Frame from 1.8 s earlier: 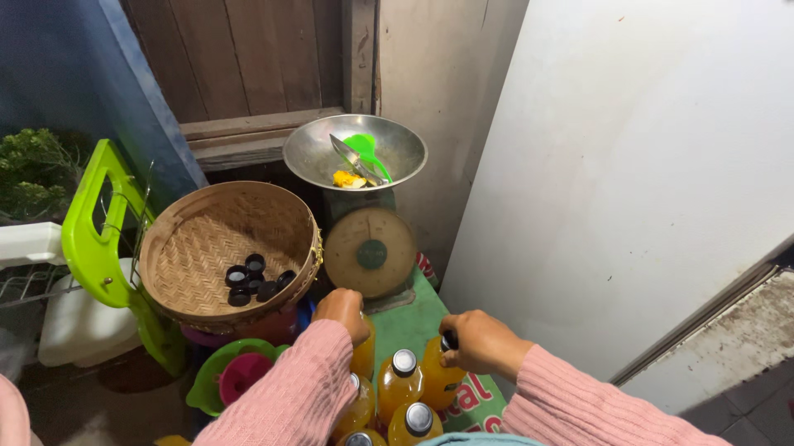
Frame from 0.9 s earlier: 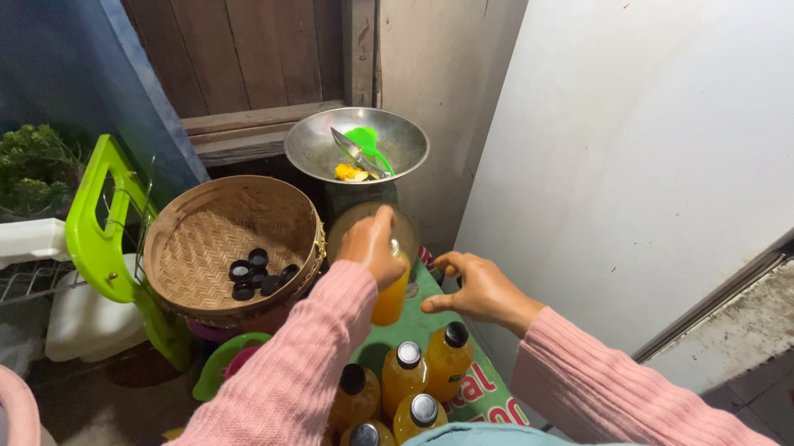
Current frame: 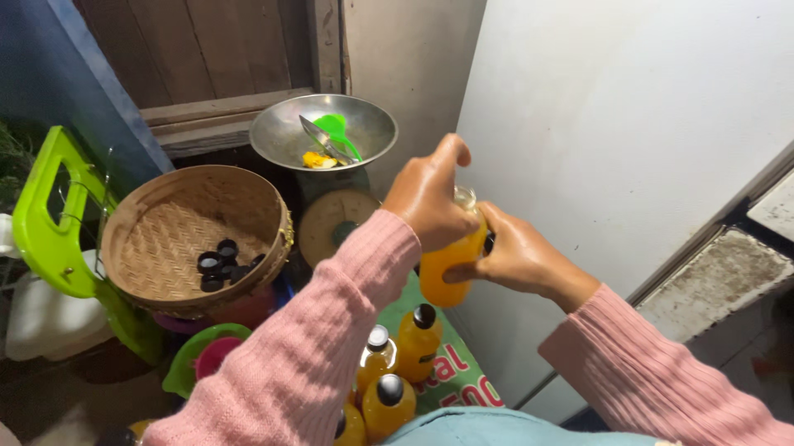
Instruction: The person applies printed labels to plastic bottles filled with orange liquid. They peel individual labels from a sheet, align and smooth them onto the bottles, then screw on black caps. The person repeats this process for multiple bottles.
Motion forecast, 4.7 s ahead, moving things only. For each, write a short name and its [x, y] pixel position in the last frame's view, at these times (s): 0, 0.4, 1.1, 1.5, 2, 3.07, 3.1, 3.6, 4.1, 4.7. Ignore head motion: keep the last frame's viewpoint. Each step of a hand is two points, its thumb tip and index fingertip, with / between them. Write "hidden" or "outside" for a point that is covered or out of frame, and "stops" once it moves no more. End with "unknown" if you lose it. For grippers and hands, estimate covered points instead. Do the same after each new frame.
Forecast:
plastic bottle of orange liquid: [450, 258] [491, 360] [479, 401] [478, 400] [476, 394] [479, 403] [478, 401] stops
black bottle cap: [489, 242] [536, 317] [508, 356] [488, 353] [484, 366] [482, 364] [482, 361] [486, 361] [481, 360] [480, 351]
left hand: [471, 210]/[462, 161] [497, 326]/[489, 282] [483, 382]/[464, 347] [477, 379]/[461, 347] [484, 379]/[458, 346] [486, 385]/[460, 354] [487, 386]/[461, 354] [494, 389]/[468, 353] [489, 386]/[463, 355] [479, 382]/[468, 349]
right hand: [451, 279]/[458, 224] [536, 342]/[507, 318] [496, 385]/[492, 348] [488, 378]/[477, 342] [487, 371]/[469, 354] [489, 383]/[472, 356] [490, 385]/[472, 356] [493, 370]/[471, 356] [486, 384]/[469, 356] [475, 377]/[483, 342]

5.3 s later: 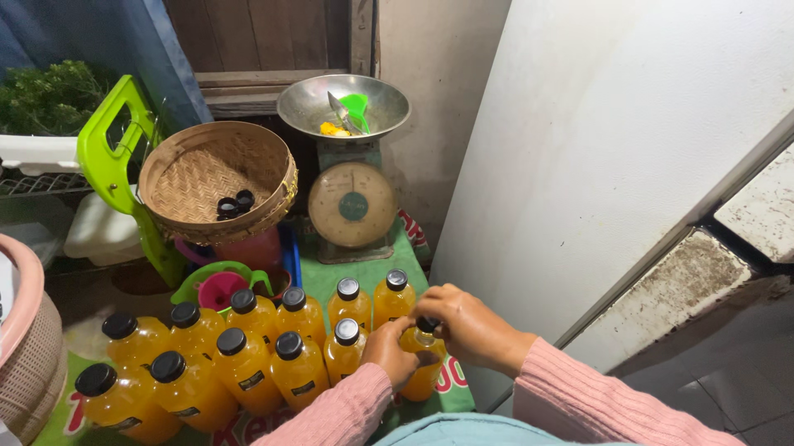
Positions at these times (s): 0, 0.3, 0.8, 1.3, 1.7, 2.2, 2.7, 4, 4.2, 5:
left hand: [437, 360]/[421, 323] [432, 364]/[414, 319] [420, 370]/[408, 318] [424, 366]/[408, 334] [424, 364]/[414, 341] [430, 359]/[414, 322] [428, 363]/[415, 315] [430, 366]/[415, 317] [426, 358]/[414, 316] [373, 304]/[360, 269]
right hand: [443, 329]/[415, 319] [437, 341]/[422, 315] [432, 342]/[416, 318] [427, 342]/[412, 326] [411, 340]/[432, 316] [444, 335]/[415, 320] [438, 331]/[421, 310] [406, 330]/[439, 313] [423, 345]/[413, 302] [420, 336]/[428, 310]

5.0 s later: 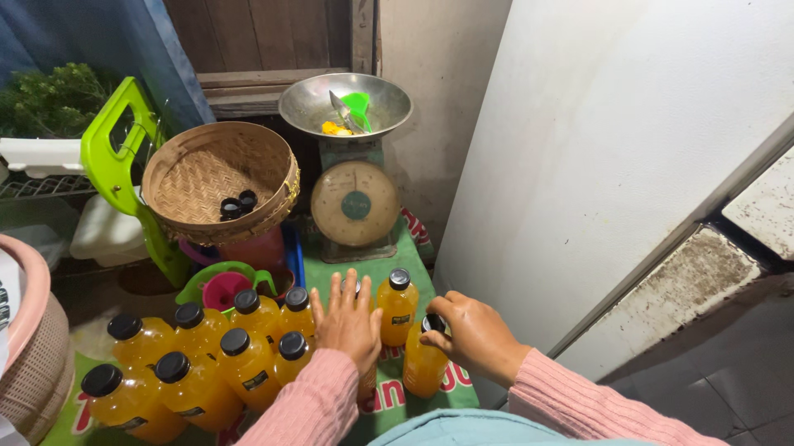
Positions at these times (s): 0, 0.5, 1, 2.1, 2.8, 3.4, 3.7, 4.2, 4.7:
plastic bottle of orange liquid: [426, 363] [425, 363] [423, 366] [425, 365] [414, 366] stops
black bottle cap: [433, 323] [434, 325] [432, 328] [435, 324] [427, 326] [429, 330] [425, 333] [422, 337] [431, 331]
right hand: [426, 341]/[434, 315] [426, 344]/[439, 315] [433, 346]/[417, 316] [420, 343]/[450, 321] [411, 342]/[419, 304] [410, 348]/[429, 314] [418, 352]/[421, 326] [423, 355]/[416, 329] [412, 346]/[431, 320]

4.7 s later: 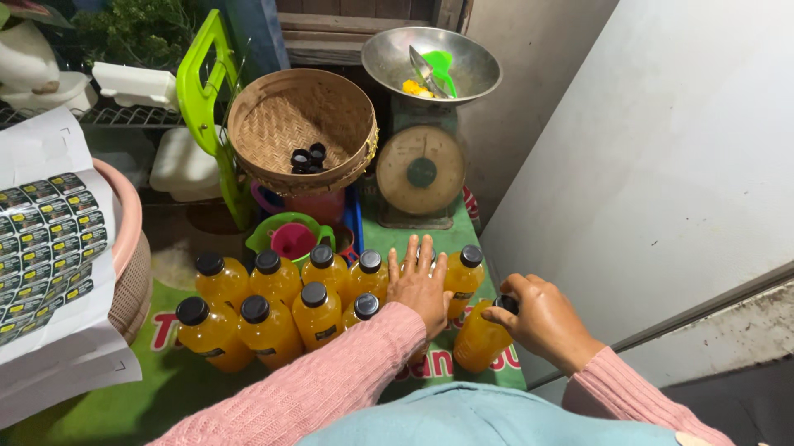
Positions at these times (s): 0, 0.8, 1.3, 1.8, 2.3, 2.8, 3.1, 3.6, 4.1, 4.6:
left hand: [449, 296]/[440, 253] [455, 316]/[442, 255] [472, 329]/[470, 283] [489, 331]/[479, 295] [490, 330]/[487, 298] stops
right hand: [487, 315]/[506, 293] [493, 312]/[502, 284] [495, 312]/[502, 285] [491, 309]/[507, 289] [494, 309]/[513, 291] [499, 312]/[505, 290] [496, 313]/[512, 299] [496, 315]/[520, 300] [497, 312]/[507, 290] [519, 315]/[499, 298]

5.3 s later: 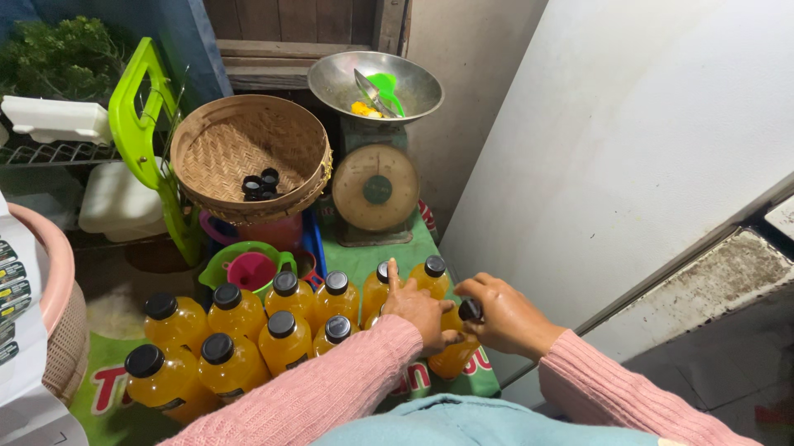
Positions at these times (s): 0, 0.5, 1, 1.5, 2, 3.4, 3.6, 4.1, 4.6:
right hand: [466, 326]/[460, 295] [462, 320]/[480, 304] [457, 319]/[480, 305] [468, 317]/[463, 301] [462, 324]/[467, 301] [454, 321]/[472, 305] [466, 333]/[461, 302] [463, 328]/[470, 301] [476, 335]/[456, 311]

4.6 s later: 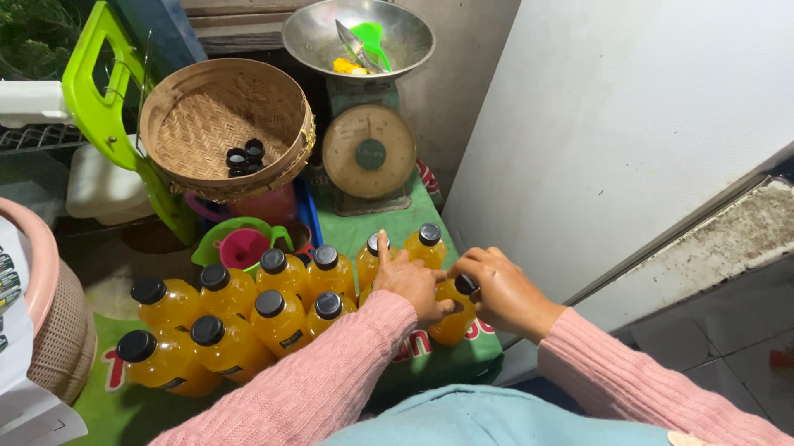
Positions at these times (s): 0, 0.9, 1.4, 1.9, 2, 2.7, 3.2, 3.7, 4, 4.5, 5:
left hand: [457, 308]/[446, 275] [458, 309]/[447, 275] [461, 309]/[448, 276] [460, 308]/[446, 275] [460, 308]/[446, 276] [458, 311]/[443, 276] [458, 310]/[444, 275] [459, 309]/[444, 276] [461, 309]/[445, 275] [421, 250]/[408, 224] [414, 250]/[388, 224]
right hand: [473, 303]/[452, 279] [453, 289]/[473, 270] [460, 294]/[473, 270] [462, 289]/[458, 269] [458, 293]/[470, 268] [477, 303]/[456, 275] [474, 296]/[455, 273] [465, 290]/[464, 268] [467, 295]/[461, 270] [459, 294]/[464, 267] [461, 294]/[463, 269]

